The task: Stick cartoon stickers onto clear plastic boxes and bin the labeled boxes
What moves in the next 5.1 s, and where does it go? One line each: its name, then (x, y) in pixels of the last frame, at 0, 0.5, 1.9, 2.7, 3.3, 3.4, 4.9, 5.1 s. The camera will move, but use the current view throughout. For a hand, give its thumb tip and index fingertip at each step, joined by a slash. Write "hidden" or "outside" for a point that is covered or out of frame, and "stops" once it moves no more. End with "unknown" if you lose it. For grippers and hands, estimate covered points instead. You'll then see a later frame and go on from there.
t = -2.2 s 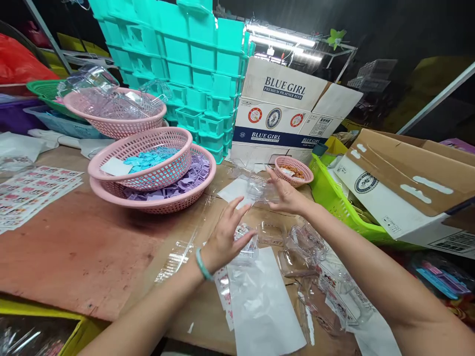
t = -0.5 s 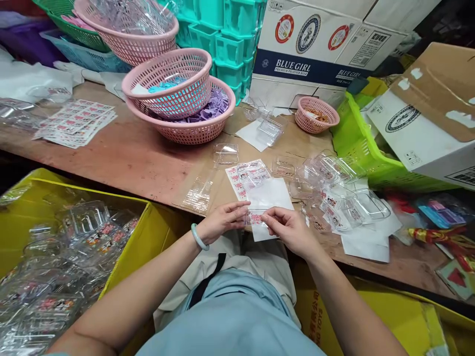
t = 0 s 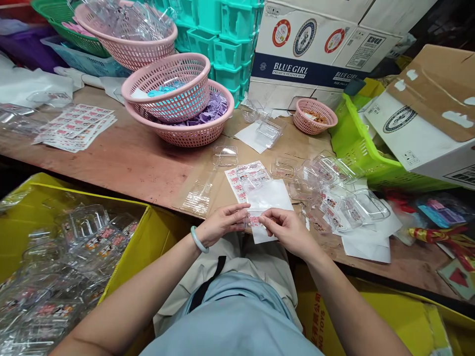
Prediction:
clear plastic box with cartoon sticker: (256, 219) (255, 218) (251, 216) (272, 225) (270, 204) (269, 201) (273, 193) (270, 192)
clear plastic box with cartoon sticker: (254, 180) (254, 180) (254, 180) (254, 180) (254, 180) (254, 180) (251, 173) (237, 166)
clear plastic box: (226, 155) (226, 155) (226, 155) (226, 155) (226, 155) (224, 152) (157, 162) (157, 162)
left hand: (247, 211)/(252, 206) (248, 211)/(252, 206) (247, 209)/(251, 205) (262, 230)/(261, 209) (225, 162)/(222, 141) (221, 162)/(219, 143) (256, 174)/(251, 171) (227, 149)/(237, 161)
right hand: (259, 217)/(263, 228) (257, 218)/(260, 226) (257, 216)/(261, 227) (272, 235)/(269, 206) (281, 217)/(270, 193) (279, 214)/(274, 190) (280, 208)/(286, 191) (273, 207)/(285, 182)

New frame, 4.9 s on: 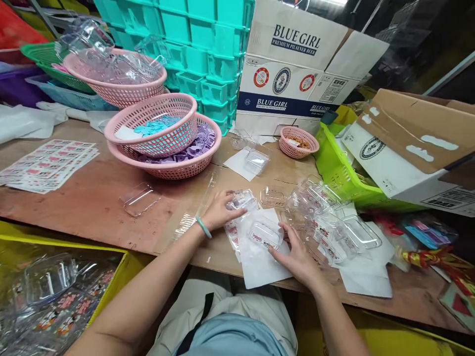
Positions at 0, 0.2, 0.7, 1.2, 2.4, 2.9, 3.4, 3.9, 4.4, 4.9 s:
clear plastic box with cartoon sticker: (242, 202) (227, 197) (211, 211) (217, 214) hidden hidden hidden hidden hidden hidden
left hand: (247, 210)/(242, 206) (215, 189)/(226, 200) (198, 201)/(216, 200) (202, 207)/(219, 210) unknown
right hand: (274, 246)/(279, 224) (266, 246)/(277, 216) (235, 220)/(244, 185) (271, 204)/(266, 184) unknown

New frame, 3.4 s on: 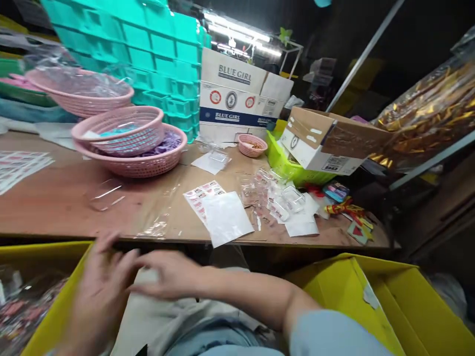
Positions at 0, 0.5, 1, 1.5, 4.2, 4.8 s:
right hand: (135, 283)/(125, 273) (285, 216)/(300, 193) (296, 200)/(313, 195) (292, 195)/(297, 194) (138, 228)/(132, 220) (271, 183)/(283, 171)

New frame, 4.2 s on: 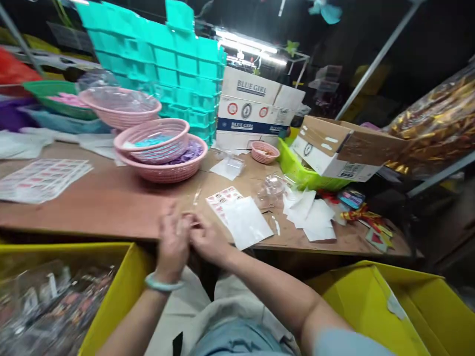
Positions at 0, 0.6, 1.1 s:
clear plastic box with cartoon sticker: (273, 186) (266, 189) (248, 179)
right hand: (185, 228)/(179, 221) (287, 189)/(298, 177) (293, 182)/(303, 179)

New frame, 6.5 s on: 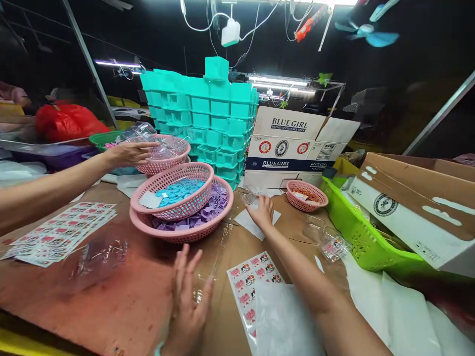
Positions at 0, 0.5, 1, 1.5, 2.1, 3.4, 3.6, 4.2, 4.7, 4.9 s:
clear plastic box with cartoon sticker: (334, 247) (334, 247) (334, 247) (334, 247) (343, 246) (231, 324) outside hidden hidden hidden
clear plastic box with handle: (315, 229) (315, 229) (315, 229) (315, 229) (315, 229) (338, 247) (319, 287) hidden hidden hidden
clear plastic box: (251, 198) (253, 201) (125, 294) (132, 275) stops
left hand: (208, 279)/(202, 253) (253, 262)/(244, 245) unknown
right hand: (247, 205)/(254, 197) (262, 202)/(261, 197) (137, 303)/(136, 269) (331, 231)/(346, 222) (346, 244)/(344, 234) (331, 257)/(310, 246) (315, 297)/(278, 281) unknown

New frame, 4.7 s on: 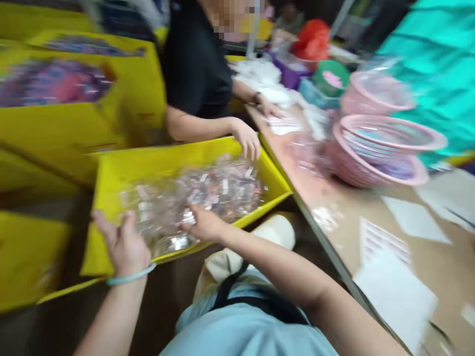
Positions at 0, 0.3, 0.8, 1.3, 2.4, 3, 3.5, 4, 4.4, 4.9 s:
glossy white backing sheet: (395, 299) (395, 299) (382, 305) outside outside outside outside outside outside hidden
white backing sheet: (414, 220) (414, 220) (414, 220) (414, 220) (414, 220) (471, 240) (369, 222) (384, 233) (425, 293) outside
white backing sheet: (449, 210) (449, 210) (449, 210) (449, 210) (449, 210) (449, 210) (449, 210) (450, 206) (429, 294) outside
left hand: (142, 209)/(123, 199) (298, 222)/(294, 206) (467, 333)/(437, 314) outside outside outside (393, 222)/(386, 213) (408, 230)/(402, 221) outside outside
right hand: (174, 229)/(183, 205) (295, 244)/(307, 218) outside/(433, 340) outside outside outside (411, 187)/(418, 181) outside (447, 304)/(443, 286) outside

